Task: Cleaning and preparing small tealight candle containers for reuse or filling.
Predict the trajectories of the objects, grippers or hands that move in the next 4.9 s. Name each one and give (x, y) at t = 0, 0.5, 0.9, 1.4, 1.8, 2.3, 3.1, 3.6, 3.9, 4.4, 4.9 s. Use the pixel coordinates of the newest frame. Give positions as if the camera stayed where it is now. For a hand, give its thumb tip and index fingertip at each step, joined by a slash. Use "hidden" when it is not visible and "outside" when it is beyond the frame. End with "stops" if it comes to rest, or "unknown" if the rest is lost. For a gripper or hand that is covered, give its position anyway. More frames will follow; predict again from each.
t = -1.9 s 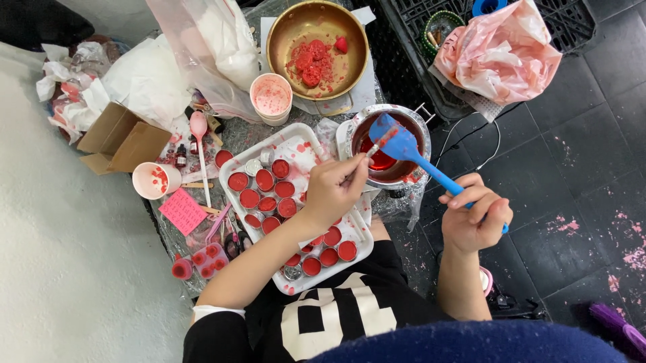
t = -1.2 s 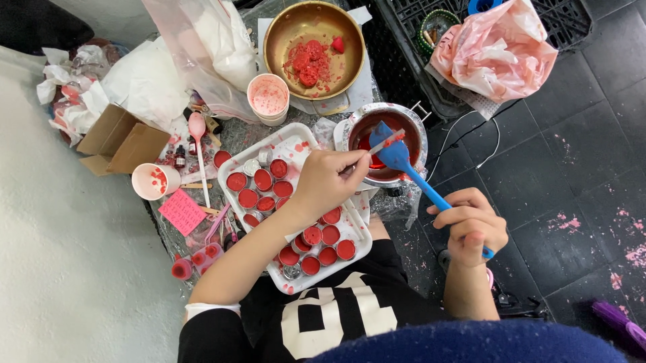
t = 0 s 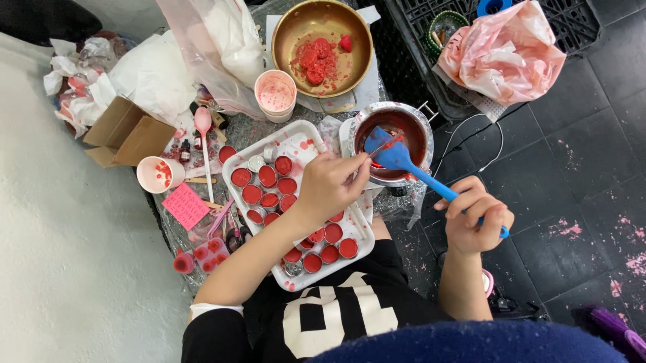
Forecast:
blue silicone spatula: (426, 178) (430, 168) (444, 168) (516, 205) (403, 145) (407, 141) (406, 146) (456, 172) (462, 171) (457, 172) (385, 166)
thin wax-coated stick: (380, 149) (373, 155) (368, 150) (364, 147) (371, 141) (365, 157) (364, 161) (352, 159) (352, 152) (347, 159) (257, 182)
steel melting pot with red wax: (392, 143) (392, 143) (392, 143) (392, 143) (392, 143) (392, 143) (392, 143) (392, 143) (392, 143) (378, 145) (288, 161)
left hand: (370, 164)/(369, 159) (361, 168)/(362, 164) (355, 166)/(360, 165) (354, 162)/(355, 163) (356, 156)/(364, 154) (358, 165)/(363, 161) (342, 179)/(347, 178) (334, 176)/(330, 178) (342, 171)/(333, 170) (342, 194)/(330, 179) (269, 220)/(249, 211)
right hand: (502, 205)/(466, 227) (515, 188)/(475, 212) (535, 199)/(482, 207) (615, 240)/(571, 217) (375, 148)/(388, 138) (379, 147)/(383, 151) (378, 155)/(380, 156) (397, 152)/(394, 139) (398, 150)/(396, 142) (389, 146)/(391, 136) (316, 166)/(303, 151)

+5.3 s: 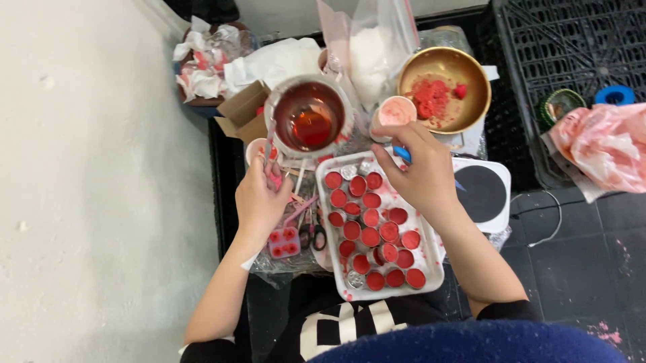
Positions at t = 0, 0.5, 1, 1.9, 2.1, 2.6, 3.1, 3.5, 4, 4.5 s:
blue silicone spatula: (419, 161) (466, 219) (482, 234) (529, 268) (523, 265) (510, 262) (509, 276) (423, 198) (365, 180) (391, 173)
thin wax-coated stick: (271, 141) (269, 97) (277, 82) (281, 78) (280, 78) (280, 77) (287, 82) hidden hidden hidden
steel melting pot with red wax: (308, 116) (295, 65) (286, 62) (286, 57) (287, 56) (283, 52) (282, 62) stops
left hand: (291, 177)/(272, 173) (303, 120)/(285, 118) (307, 107)/(293, 106) (310, 95)/(297, 99) (311, 96)/(298, 99) (306, 94)/(292, 92) (304, 109)/(288, 107) (302, 151)/(300, 143) (326, 211)/(325, 205) (306, 225)/(301, 228)
right hand: (375, 147)/(378, 129) (424, 201)/(425, 182) (443, 216)/(443, 202) (505, 236)/(488, 229) (496, 233)/(482, 226) (484, 235)/(472, 229) (491, 255)/(475, 250) (390, 194)/(399, 190) (338, 201)/(342, 190) (366, 183)/(366, 181)

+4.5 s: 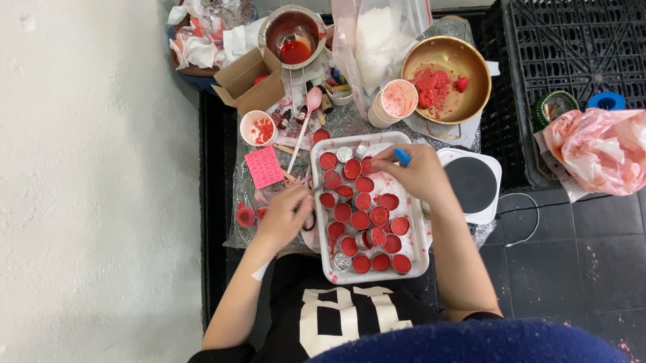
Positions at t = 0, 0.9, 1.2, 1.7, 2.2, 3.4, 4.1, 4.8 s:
blue silicone spatula: (402, 156) (344, 70) (341, 58) (280, 72) (405, 201) (404, 208) (348, 204) (361, 186)
thin wax-coated stick: hidden (246, 162) (228, 170) (232, 193) (218, 216) hidden hidden hidden
left hand: (313, 202)/(307, 204) (244, 178)/(244, 178) (226, 191)/(225, 190) (234, 208)/(231, 207) (218, 232)/(218, 230) (288, 146)/(287, 147) (241, 207)/(237, 198) (298, 171)/(298, 167)
right hand: (376, 165)/(376, 163) (292, 43)/(304, 37) (289, 45)/(303, 36) (267, 71)/(270, 64) (472, 244)/(443, 202) (447, 223)/(432, 224) (360, 233)/(358, 237) (366, 217)/(365, 218)

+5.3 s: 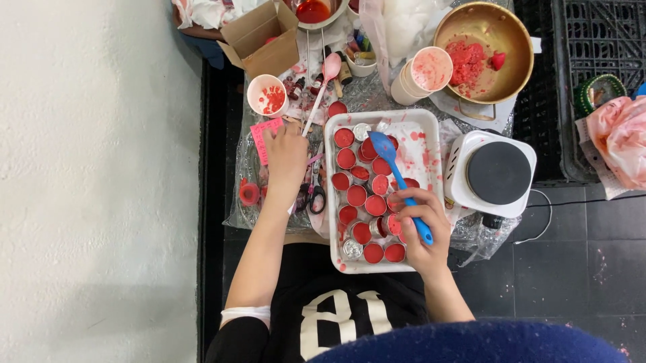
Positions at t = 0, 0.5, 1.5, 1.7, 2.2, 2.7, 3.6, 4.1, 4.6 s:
blue silicone spatula: (399, 182) (401, 184) (422, 190) (428, 197) (435, 197) (438, 201) (375, 178) (305, 163) (299, 156)
left hand: (300, 144)/(302, 147) (321, 153)/(318, 148) (414, 106)/(410, 99) (462, 75)/(455, 70) (473, 73)/(471, 66) (490, 65)/(475, 65) (343, 193)/(352, 189) (309, 179)/(309, 176) (305, 169)/(292, 166)
right hand: (403, 216)/(398, 216) (402, 217)/(398, 217) (415, 226)/(415, 226) (417, 235)/(418, 233) (424, 235)/(426, 234) (429, 236)/(430, 238) (358, 225)/(363, 215) (421, 173)/(419, 165) (441, 88)/(454, 83)

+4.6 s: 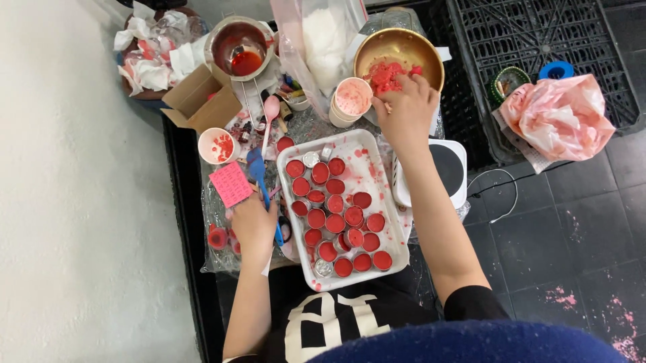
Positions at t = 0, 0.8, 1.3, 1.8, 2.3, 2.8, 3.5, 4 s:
pink and white plastic bag: (556, 118) (577, 122) (561, 136) (553, 139) (530, 141) (573, 120) stops
white paper tissue: hidden hidden hidden (569, 152) (645, 184) (566, 211) (381, 216) (379, 200)
metal tealight cup with red wax: (326, 152) (326, 152) (326, 152) (326, 152) (326, 152) hidden hidden (327, 173)
left hand: (274, 202)/(262, 202) (457, 181)/(471, 138) (524, 168)/(558, 133) (510, 165)/(529, 149) (499, 163)/(517, 138) (527, 152)/(528, 127) (329, 157)/(328, 139) (330, 187)/(318, 165)
right hand: (376, 103)/(386, 97) (575, 139)/(598, 118) (547, 161)/(555, 152) (574, 163)/(585, 157) outside (629, 239)/(613, 222) (414, 216)/(399, 187) (407, 215)/(399, 191)

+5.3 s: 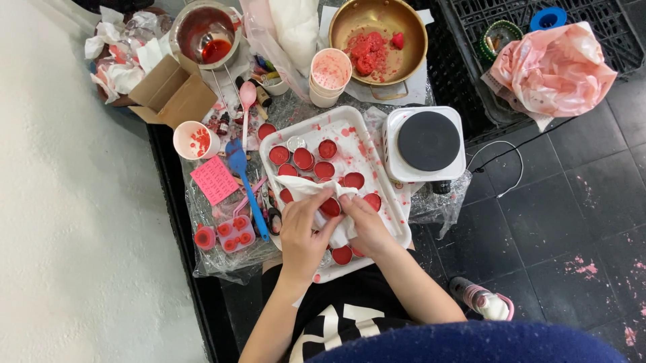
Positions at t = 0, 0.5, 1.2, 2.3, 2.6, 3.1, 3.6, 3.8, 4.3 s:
white paper tissue: (328, 202) (329, 192) (321, 181) (356, 205) (346, 234) (349, 227) (357, 209) (350, 214) (350, 210)
metal tealight cup with red wax: (329, 208) (329, 210) (315, 209) (343, 172) (419, 142) (438, 141) stops
left hand: (341, 217)/(324, 191) (343, 213)/(323, 194) (321, 208)/(320, 196) (356, 182)/(345, 149) (425, 156)/(428, 126) (428, 160)/(443, 117) (303, 173)/(288, 147) (287, 173)/(285, 155) (291, 164)/(278, 148)
right hand: (345, 197)/(332, 196) (349, 203)/(337, 198) (336, 217)/(329, 202) (361, 197)/(356, 185) (346, 217)/(339, 206) (352, 214)/(347, 198) (373, 196)/(371, 183) (364, 201)/(362, 188) (362, 198)/(361, 186)

